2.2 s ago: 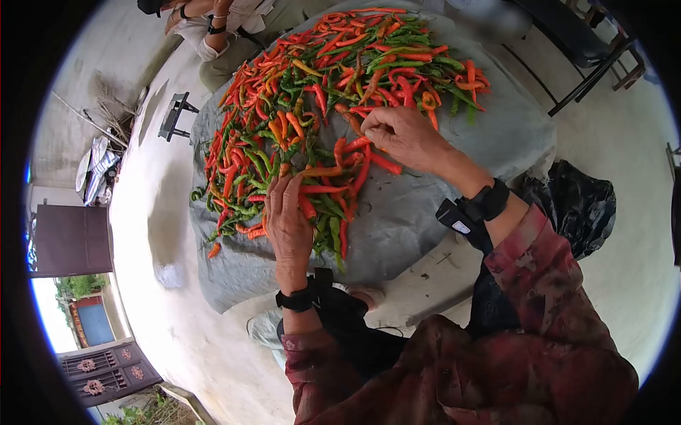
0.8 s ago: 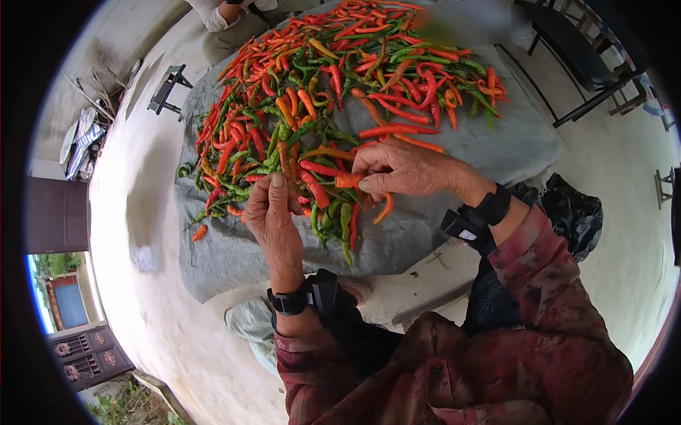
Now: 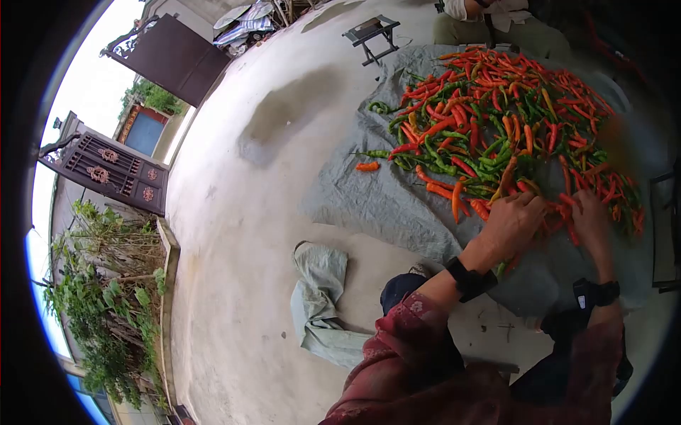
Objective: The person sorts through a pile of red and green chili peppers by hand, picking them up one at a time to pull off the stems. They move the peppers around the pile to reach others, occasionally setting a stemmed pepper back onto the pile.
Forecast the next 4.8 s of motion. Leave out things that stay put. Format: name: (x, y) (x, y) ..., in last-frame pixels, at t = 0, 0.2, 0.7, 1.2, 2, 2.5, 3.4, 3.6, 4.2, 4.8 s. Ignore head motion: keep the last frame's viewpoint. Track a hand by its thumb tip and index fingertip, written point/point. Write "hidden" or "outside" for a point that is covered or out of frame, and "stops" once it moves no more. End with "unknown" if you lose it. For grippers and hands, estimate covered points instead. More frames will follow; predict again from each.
orange-red chili pepper: (569, 206) (571, 196) (556, 205) (583, 232) (615, 199) (615, 199) (615, 199) (615, 199) hidden hidden
slender yellow-olive chili pepper: hidden hidden hidden hidden (533, 229) (538, 222) (546, 208) (556, 225) (640, 188) (641, 204)
left hand: (542, 214)/(541, 207) (542, 203)/(538, 195) (523, 177)/(524, 188) (508, 180)/(504, 167) (532, 204)/(527, 201) (527, 207)/(526, 201) (534, 208)/(530, 205) (542, 224)/(538, 219) (558, 249)/(563, 237) (616, 215)/(611, 199)
right hand: (575, 208)/(577, 199) (575, 200)/(571, 193) (561, 217)/(559, 226) (585, 195)/(574, 195) (533, 241)/(529, 238) (551, 194)/(552, 185) (552, 214)/(544, 214) (559, 235)/(553, 233) (637, 196)/(622, 197) (508, 378)/(544, 359)

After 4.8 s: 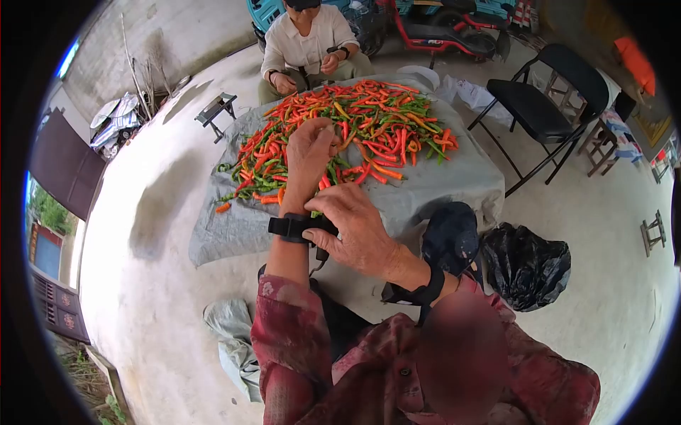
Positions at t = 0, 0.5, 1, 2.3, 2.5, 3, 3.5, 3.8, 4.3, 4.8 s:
left hand: (330, 126)/(332, 123) (314, 146)/(323, 137) (372, 195)/(379, 179) (313, 157)/(322, 154) (269, 157)/(276, 155) (157, 196)/(159, 194) (115, 210)/(118, 206) (142, 255)/(149, 251) (322, 264)/(330, 249) (306, 180)/(307, 177)
right hand: (308, 235)/(312, 204) (339, 252)/(327, 251) (347, 257)/(342, 265) (332, 258)/(326, 266) (365, 226)/(356, 237) (401, 211)/(393, 218) (398, 210)/(389, 218) (387, 218)/(381, 226) (373, 204)/(368, 217) (334, 162)/(337, 169)

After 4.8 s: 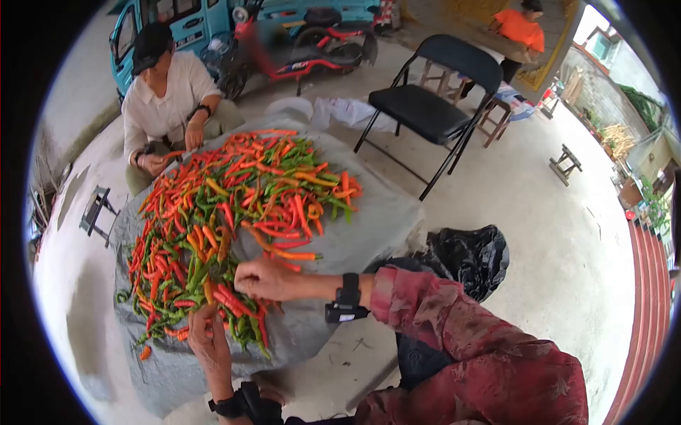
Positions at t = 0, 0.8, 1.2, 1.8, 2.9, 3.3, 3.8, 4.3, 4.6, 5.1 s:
green chili pepper: hidden (238, 285) (241, 313) (267, 189) hidden hidden hidden hidden hidden hidden
brownish-orange chili pepper: hidden hidden hidden hidden hidden (244, 292) (279, 184) (287, 188) stops
left hand: (215, 317)/(214, 311) (225, 304)/(223, 296) (209, 300)/(220, 299) (222, 299)/(225, 296) (232, 292)/(231, 286) (212, 291)/(218, 289) (194, 303)/(199, 300) (218, 305)/(222, 304) (224, 304)/(225, 302) (243, 296)/(243, 294)
right hand: (236, 285)/(243, 289) (251, 291)/(241, 277) (258, 308)/(244, 302) (273, 198)/(276, 188) (252, 294)/(245, 286) (248, 299)/(243, 284) (271, 200)/(273, 188) (261, 266)/(262, 265) (259, 254)/(253, 242) (249, 257)/(244, 248)

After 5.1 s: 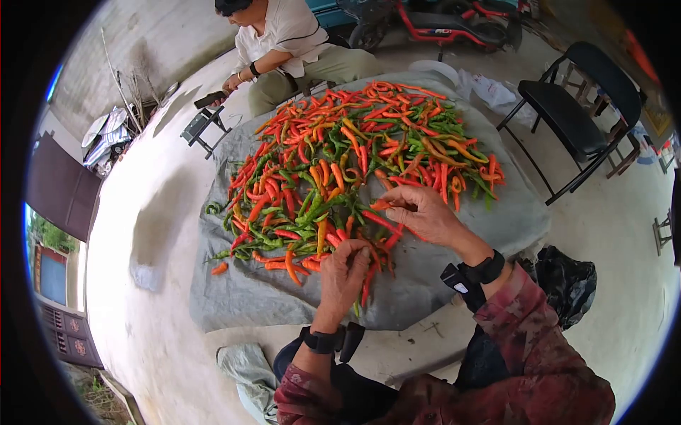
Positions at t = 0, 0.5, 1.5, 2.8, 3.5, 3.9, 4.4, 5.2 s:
small orange-red chili pepper: (383, 205) (362, 236) hidden hidden hidden hidden hidden hidden
thin rusty-orange chili pepper: hidden hidden hidden (434, 166) (413, 166) (413, 166) (413, 166) hidden
dark green chili pepper: hidden hidden hidden hidden hidden (350, 222) (361, 259) hidden
left hand: (365, 250)/(364, 247) (354, 242)/(353, 231) (336, 245)/(340, 243) (308, 234)/(310, 229) (326, 237)/(326, 230) (380, 275)/(381, 265) (317, 236)/(326, 243) (324, 242)/(319, 234)
right hand: (387, 212)/(382, 200) (368, 244)/(365, 234) (382, 245)/(386, 240) (445, 155)/(436, 160) (374, 221)/(372, 230) (359, 232)/(359, 237) (382, 266)/(378, 258) (419, 169)/(418, 161)

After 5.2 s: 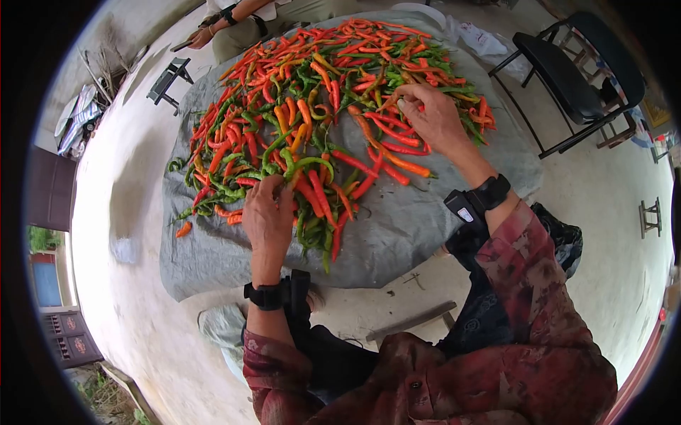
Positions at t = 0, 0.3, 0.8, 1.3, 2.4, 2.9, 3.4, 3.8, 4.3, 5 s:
hooked light green chili pepper: (313, 161) (313, 161) (310, 161) (328, 158) (432, 92) (441, 100) stops
long yellow-orange chili pepper: hidden hidden hidden (312, 166) (312, 166) (312, 166) (312, 166) (331, 179) (328, 180) (337, 199)
long curved green chili pepper: hidden hidden hidden hidden hidden hidden hidden (292, 152) (318, 166) (318, 166)
left hand: (287, 189)/(281, 180) (288, 188)/(277, 174) (311, 194)/(305, 179) (310, 197)/(303, 187) (293, 184)/(284, 174) (286, 185)/(279, 171) (284, 184)/(280, 177) (283, 189)/(284, 180) (286, 189)/(286, 178) (301, 185)/(309, 184)
right hand: (399, 102)/(397, 95) (408, 111)/(413, 99) (343, 164)/(348, 160) (331, 174)/(340, 167) (446, 98)/(450, 87) (371, 147)/(374, 137) (361, 161)/(359, 150) (357, 163)/(363, 157) (328, 184)/(340, 172) (339, 211)/(345, 200)

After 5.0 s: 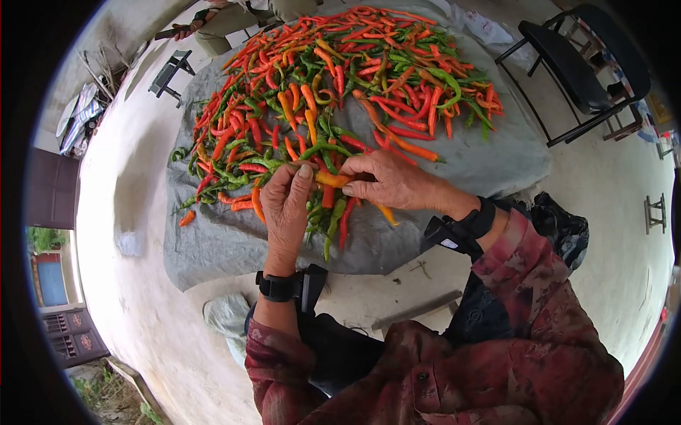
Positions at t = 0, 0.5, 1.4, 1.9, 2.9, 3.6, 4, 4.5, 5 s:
long yellow-orange chili pepper: (343, 182) (419, 103) (441, 117) (441, 117) (441, 117) (441, 117) (441, 117) (441, 117) hidden
long curved green chili pepper: (321, 149) (321, 149) (348, 143) (453, 87) stops
thick red chili pepper: (328, 193) (328, 193) (328, 193) (330, 190) (337, 182) (434, 102) stops
curved dark green chili pepper: hidden hidden hidden hidden hidden (320, 151) (323, 151) (359, 193) (443, 160)
left hand: (306, 167)/(314, 166) (292, 165)/(283, 163) (306, 172)/(306, 163) (368, 195)/(366, 176) (319, 164)/(327, 166) (321, 173)/(309, 161) (316, 179)/(315, 175) (312, 177)/(311, 163) (324, 177)/(324, 162)
right hand: (345, 193)/(350, 183) (422, 109)/(428, 98) (362, 145)/(361, 131) (383, 143)/(392, 144) (340, 200)/(349, 181) (389, 135)/(397, 128) (336, 150)/(348, 159) (348, 190)/(349, 193) (417, 136)/(421, 133)

